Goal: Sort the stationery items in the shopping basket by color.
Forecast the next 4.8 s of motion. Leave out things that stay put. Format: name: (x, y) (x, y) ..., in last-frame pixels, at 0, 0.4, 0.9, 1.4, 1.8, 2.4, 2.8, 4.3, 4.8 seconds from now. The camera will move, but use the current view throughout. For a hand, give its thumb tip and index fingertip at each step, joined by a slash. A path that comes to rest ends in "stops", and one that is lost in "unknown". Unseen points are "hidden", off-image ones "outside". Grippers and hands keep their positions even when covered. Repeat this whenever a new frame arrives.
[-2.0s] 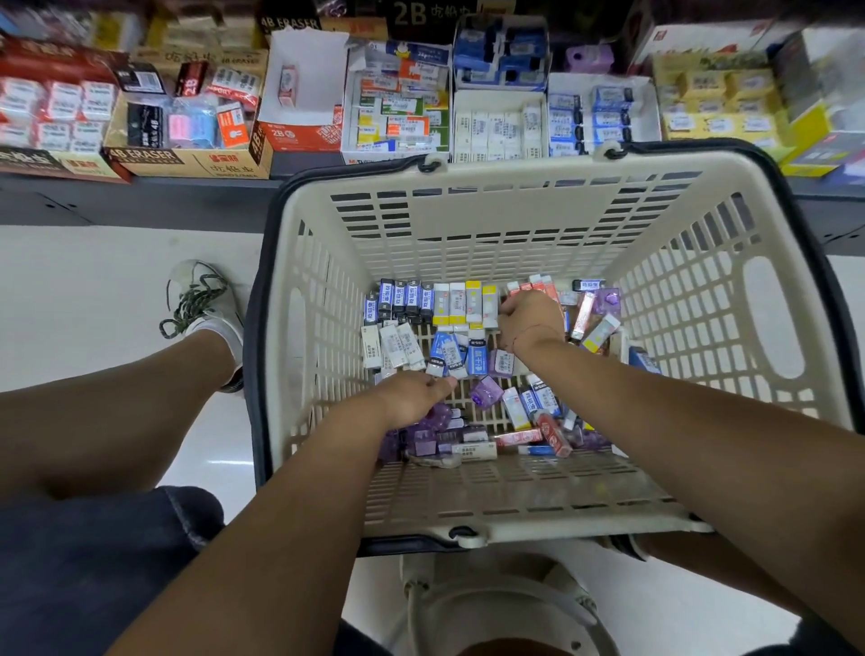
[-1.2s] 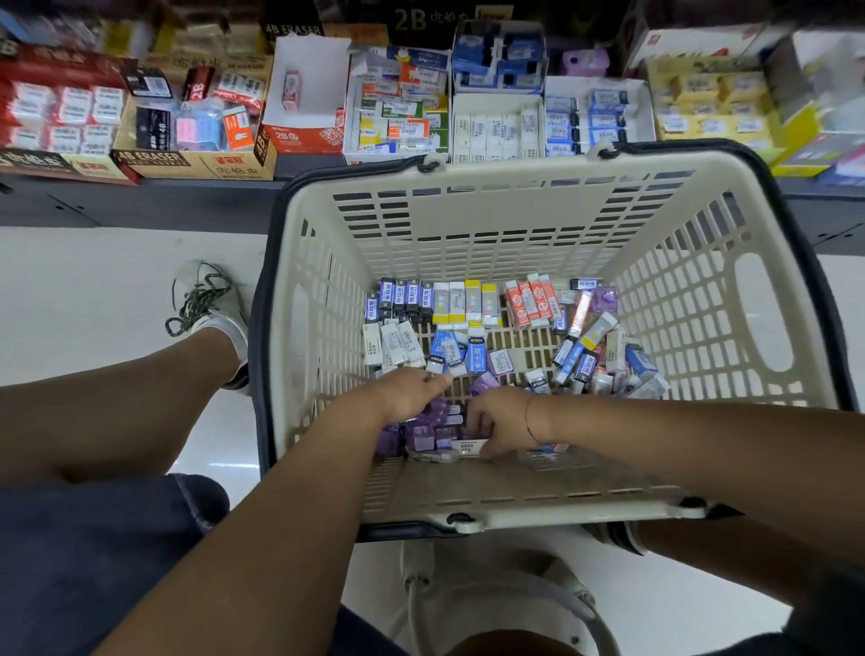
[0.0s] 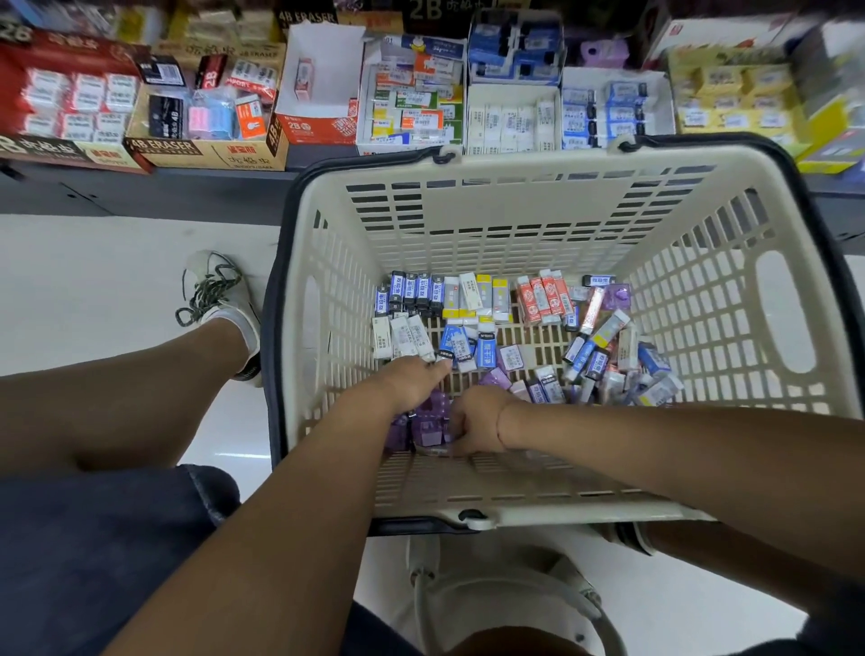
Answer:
red and white eraser: (521, 429) (521, 429) (521, 429) (521, 429) (520, 432) (539, 308) (545, 296) (561, 285) (563, 293)
left hand: (448, 359)/(424, 373) (451, 357)/(431, 385) (453, 360)/(432, 386) (455, 361)/(439, 400) (455, 362)/(439, 399) (456, 362)/(441, 403) (455, 360)/(440, 400) (562, 295)/(529, 272) (584, 389)/(572, 386)
right hand: (448, 451)/(455, 442) (514, 319)/(520, 315) (506, 373)/(502, 379) (532, 427)/(529, 408) (534, 436)/(543, 422) (550, 326)/(560, 328) (547, 311)/(562, 309) (562, 306)/(568, 292) (627, 417)/(596, 390)

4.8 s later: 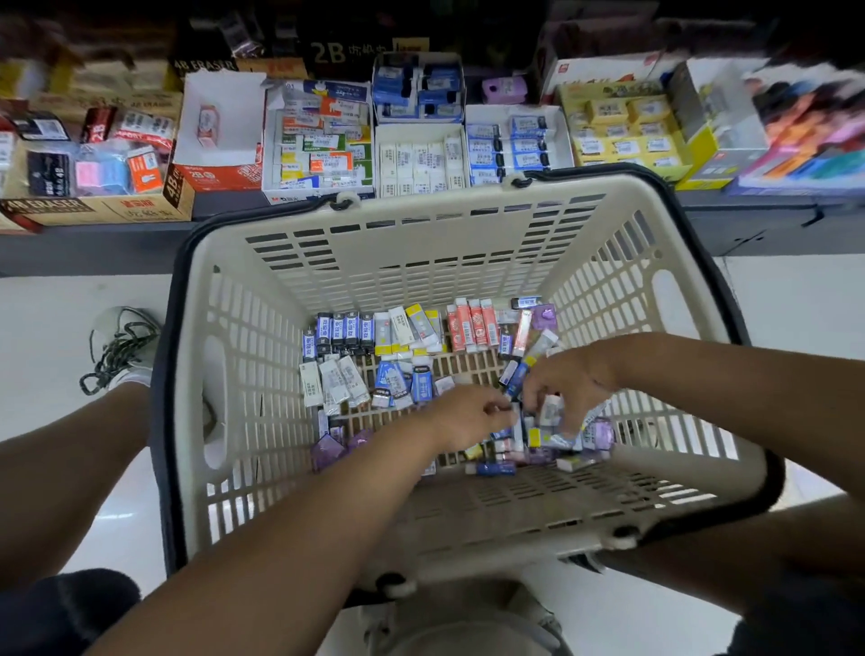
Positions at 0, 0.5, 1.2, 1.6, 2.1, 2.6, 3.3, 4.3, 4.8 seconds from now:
gray eraser with yellow end: (549, 438) (557, 439) (438, 370) (403, 351) (332, 354) (329, 352) (315, 356) (292, 324) (271, 294)
blue and white eraser: hidden hidden (459, 348) (427, 352) (358, 352) (357, 349) (341, 355) (323, 321) (301, 293)
left hand: (517, 415)/(508, 411) (553, 448)/(535, 429) (452, 341)/(454, 348) (431, 360)/(421, 357) (357, 348)/(339, 352) (352, 343)/(348, 343) (339, 344)/(336, 348) (323, 313)/(320, 318) (297, 284)/(297, 284)
right hand: (561, 438)/(533, 412) (581, 434)/(545, 404) (452, 364)/(457, 357) (439, 392)/(424, 379) (434, 324)/(438, 337) (392, 342)/(394, 366) (405, 344)/(416, 331) (390, 323)/(408, 337) (382, 333)/(395, 335)

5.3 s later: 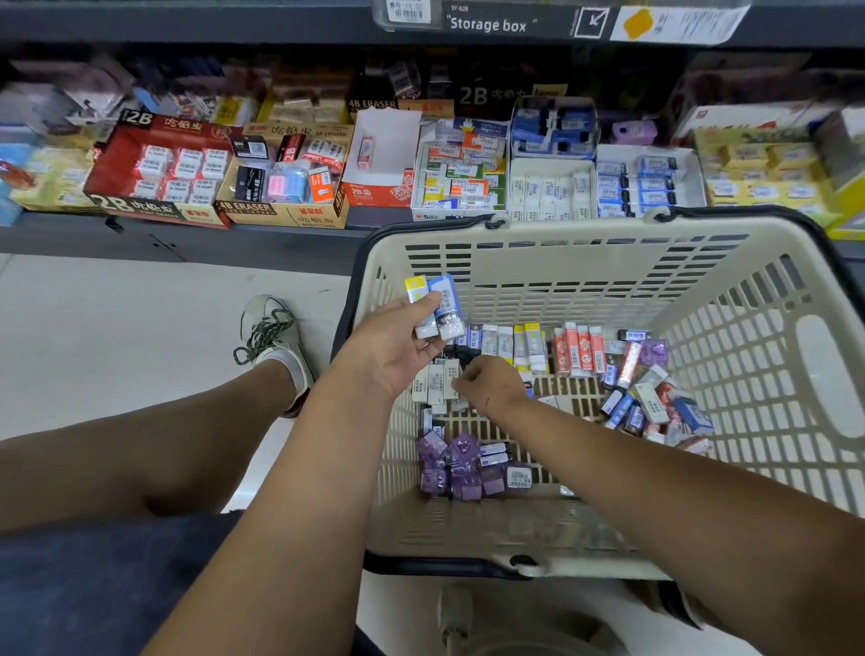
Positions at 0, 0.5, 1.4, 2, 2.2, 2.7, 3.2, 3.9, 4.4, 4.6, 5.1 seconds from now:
gray eraser with yellow end: (422, 304) (440, 337) (491, 392) (490, 369) (490, 362) (490, 343) stops
blue and white eraser: (446, 306) (466, 341) (513, 391) stops
gray eraser with yellow end: (566, 457) (566, 457) (566, 457) (566, 457) (566, 457) (566, 457) (566, 457) (566, 457) (566, 457) (566, 457) (564, 431)
blue and white eraser: hidden hidden hidden hidden hidden hidden hidden hidden (580, 454) (593, 438) (590, 437)
left hand: (443, 299)/(439, 295) (458, 332)/(453, 331) (487, 388)/(484, 387) (516, 339)/(514, 337) (515, 339)/(510, 334) (522, 410)/(493, 400) (532, 413)/(492, 393) (524, 401)/(501, 392) (516, 409)/(504, 408) (546, 448)/(538, 455) (575, 479)/(570, 419)
right hand: (454, 377)/(463, 386) (463, 354)/(466, 361) (532, 393)/(548, 411) (546, 393)/(547, 410) (542, 388)/(548, 405) (547, 400)/(551, 406) (518, 397)/(535, 407) (519, 396)/(523, 400) (556, 413)/(557, 410) (586, 451)/(577, 422) (597, 449)/(582, 416)

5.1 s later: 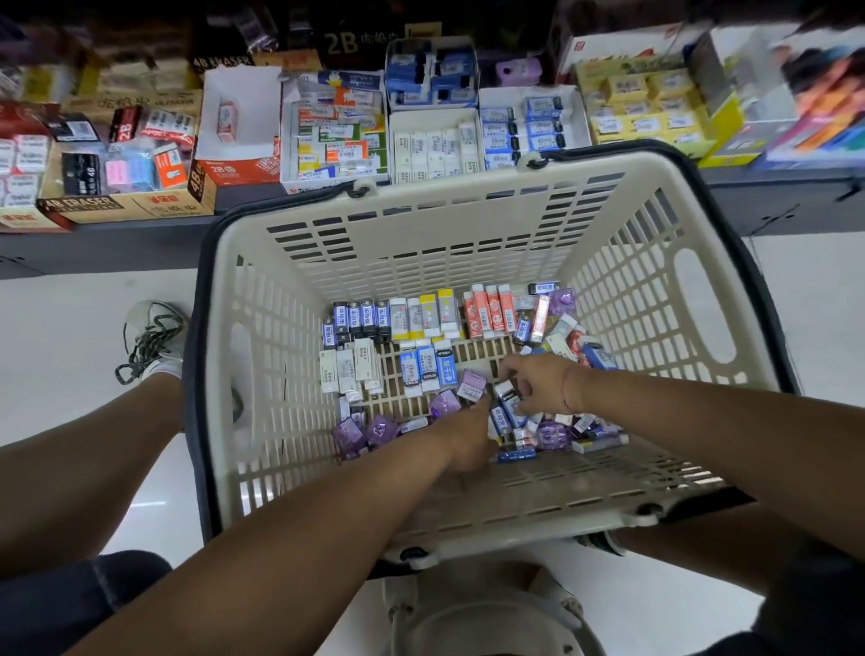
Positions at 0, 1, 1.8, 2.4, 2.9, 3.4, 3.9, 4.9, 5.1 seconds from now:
gray eraser with yellow end: (474, 398) (468, 350) (399, 307) (399, 320) stops
blue and white eraser: (508, 398) (510, 368) (476, 357) (447, 367) stops
small black eraser with blue label: hidden (499, 416) (499, 416) (499, 416) (497, 415) (501, 431) (443, 352) (400, 322) (353, 323)
left hand: (497, 442)/(489, 383) (458, 360)/(457, 356) (405, 312)/(404, 322) (425, 371)/(415, 349) (418, 391)/(430, 344) (426, 401)/(428, 363) (451, 368)/(441, 369) (404, 372)/(404, 383) (407, 378)/(405, 388)
right hand: (516, 408)/(501, 377) (508, 375)/(507, 369) (483, 344)/(485, 334) (444, 347)/(440, 337) (493, 438)/(491, 397) (504, 455)/(486, 420) (448, 368)/(456, 352) (408, 317)/(413, 308) (359, 313)/(363, 307)

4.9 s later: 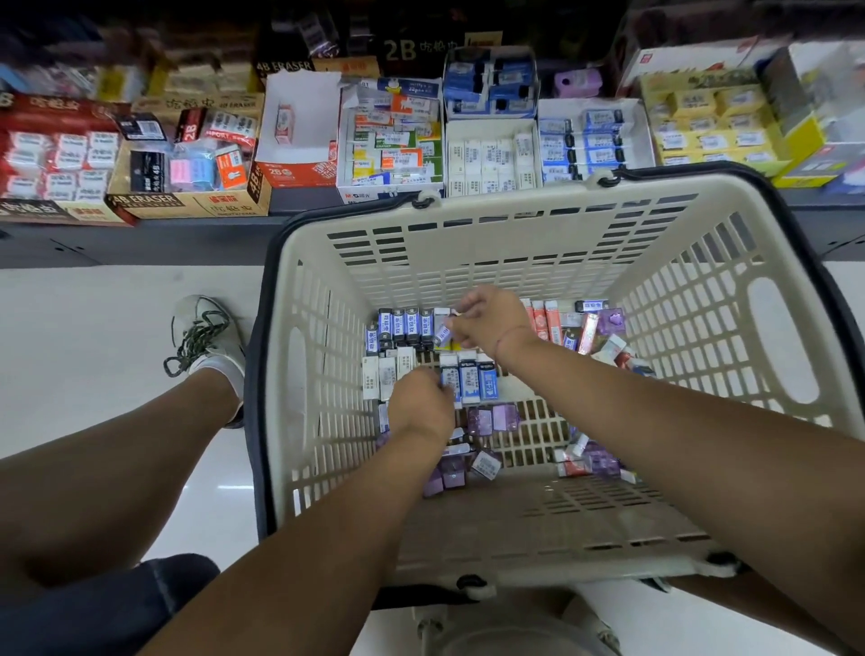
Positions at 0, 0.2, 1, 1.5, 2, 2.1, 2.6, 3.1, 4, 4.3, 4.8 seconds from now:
small black eraser with blue label: (445, 331) (397, 330) (399, 324) (399, 324) (399, 324) (399, 324) (399, 324) (399, 324) (399, 324) hidden hidden
pair of small black erasers: hidden hidden (462, 454) (462, 454) (462, 454) (451, 451) (459, 453) (461, 454) (479, 434) (442, 312) (425, 312)
small black eraser with blue label: hidden hidden hidden hidden hidden hidden hidden (430, 471) (447, 424) (406, 350) (400, 348)
purple pencil sharpener: (480, 421) (480, 421) (480, 421) (480, 421) (427, 418) stops
purple pencil sharpener: (504, 417) (504, 417) (504, 417) (510, 459) (458, 478) (458, 478) (458, 478) hidden hidden hidden hidden
left hand: (445, 382)/(444, 394) (448, 389)/(445, 398) (482, 457)/(477, 446) (432, 450)/(445, 440) (411, 451)/(423, 433) (413, 456)/(422, 450) (421, 449)/(420, 452) (443, 445)/(427, 462) (464, 441)/(448, 453) (405, 330)/(408, 346) (392, 335)/(400, 347)
right hand: (452, 327)/(458, 318) (403, 320)/(408, 314) (553, 443)/(528, 411) (516, 468)/(503, 436) (455, 458)/(440, 422) (449, 460)/(437, 424) (459, 465)/(448, 430) (469, 452)/(452, 438) (486, 434)/(471, 424) (446, 327)/(454, 313) (431, 320)/(435, 334)

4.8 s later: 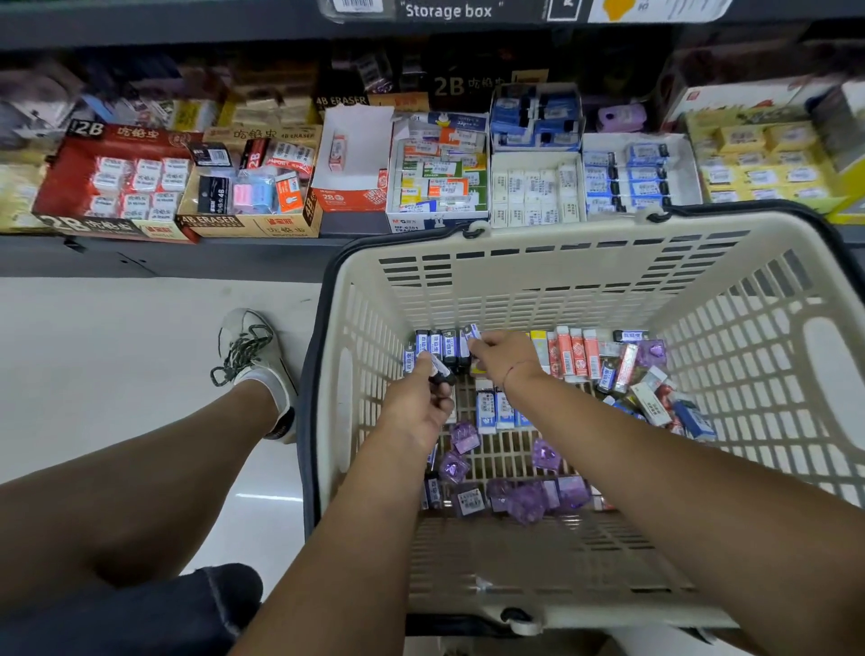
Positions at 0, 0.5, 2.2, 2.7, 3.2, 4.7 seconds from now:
pair of small black erasers: (470, 337) (464, 335) (457, 336) (449, 337) (447, 334) (451, 341)
small black eraser with blue label: (439, 369) (436, 371) (433, 340) (431, 338) (430, 336) (438, 339)
left hand: (431, 356)/(439, 368) (427, 357)/(435, 369) (424, 356)/(421, 355) unknown
right hand: (469, 343)/(472, 357) (464, 334)/(466, 339) (443, 332)/(464, 326) (456, 339)/(460, 335) (448, 343)/(455, 340) (597, 477)/(569, 456)

